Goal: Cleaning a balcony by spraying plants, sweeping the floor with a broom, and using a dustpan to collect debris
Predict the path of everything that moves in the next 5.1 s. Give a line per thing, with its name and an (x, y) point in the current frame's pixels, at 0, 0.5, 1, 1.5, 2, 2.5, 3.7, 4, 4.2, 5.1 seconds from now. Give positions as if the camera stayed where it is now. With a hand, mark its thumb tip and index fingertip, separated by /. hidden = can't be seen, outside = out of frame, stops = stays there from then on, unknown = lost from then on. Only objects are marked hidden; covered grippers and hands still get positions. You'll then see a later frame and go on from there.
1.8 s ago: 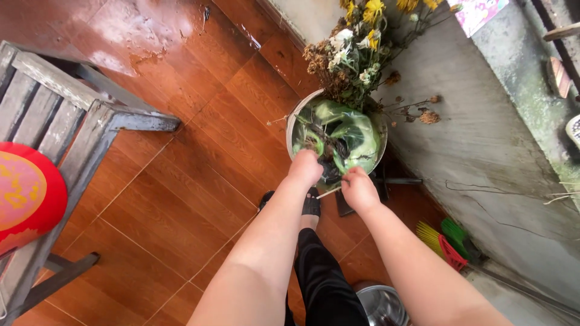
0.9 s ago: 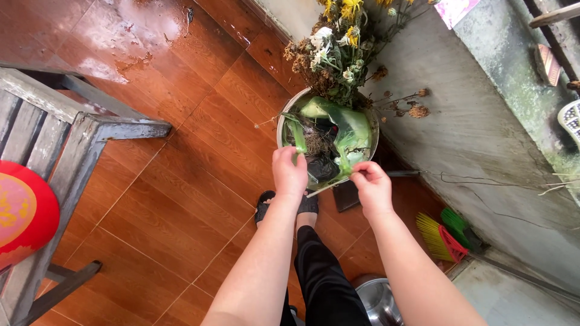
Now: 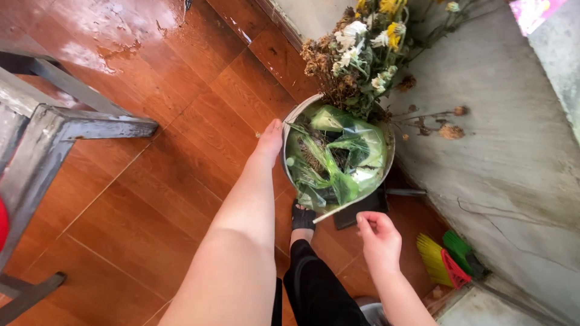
white bucket with wilted flowers: (339, 150) (337, 155) (302, 180) (176, 277) outside (124, 314) hidden hidden hidden hidden
green plastic bag: (337, 157) (337, 157) (311, 186) (189, 273) outside outside hidden hidden hidden hidden
left hand: (278, 122)/(276, 120) (283, 156)/(283, 164) (301, 174)/(306, 173) (171, 273)/(178, 278) outside outside unknown
right hand: (360, 219)/(360, 217) (366, 229)/(365, 217) (384, 248)/(382, 233) (355, 273)/(353, 258) (368, 289)/(362, 277) outside/(351, 317) unknown

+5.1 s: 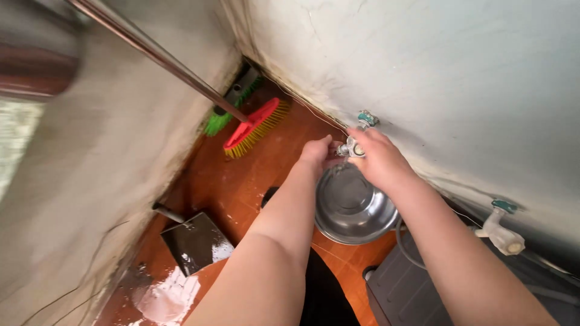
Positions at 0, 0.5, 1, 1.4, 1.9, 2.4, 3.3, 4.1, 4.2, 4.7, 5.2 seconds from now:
tap knob: (357, 148) (358, 137) (358, 137) (358, 137) (358, 137) (358, 137) (353, 131) (358, 141) stops
left hand: (330, 136)/(340, 146) (303, 155)/(295, 162) (289, 158)/(287, 162) (316, 174)/(314, 177) (313, 169)/(310, 169) (315, 165)/(313, 167) (365, 140)/(366, 141) (290, 272)/(294, 254) (299, 319)/(301, 299) outside unknown
right hand: (350, 161)/(357, 131) (326, 147)/(319, 150) (331, 146)/(322, 151) (330, 148)/(321, 154) (329, 150)/(321, 155) (327, 146)/(317, 151) (318, 170)/(329, 165) (382, 325)/(368, 252) outside/(400, 318) outside unknown

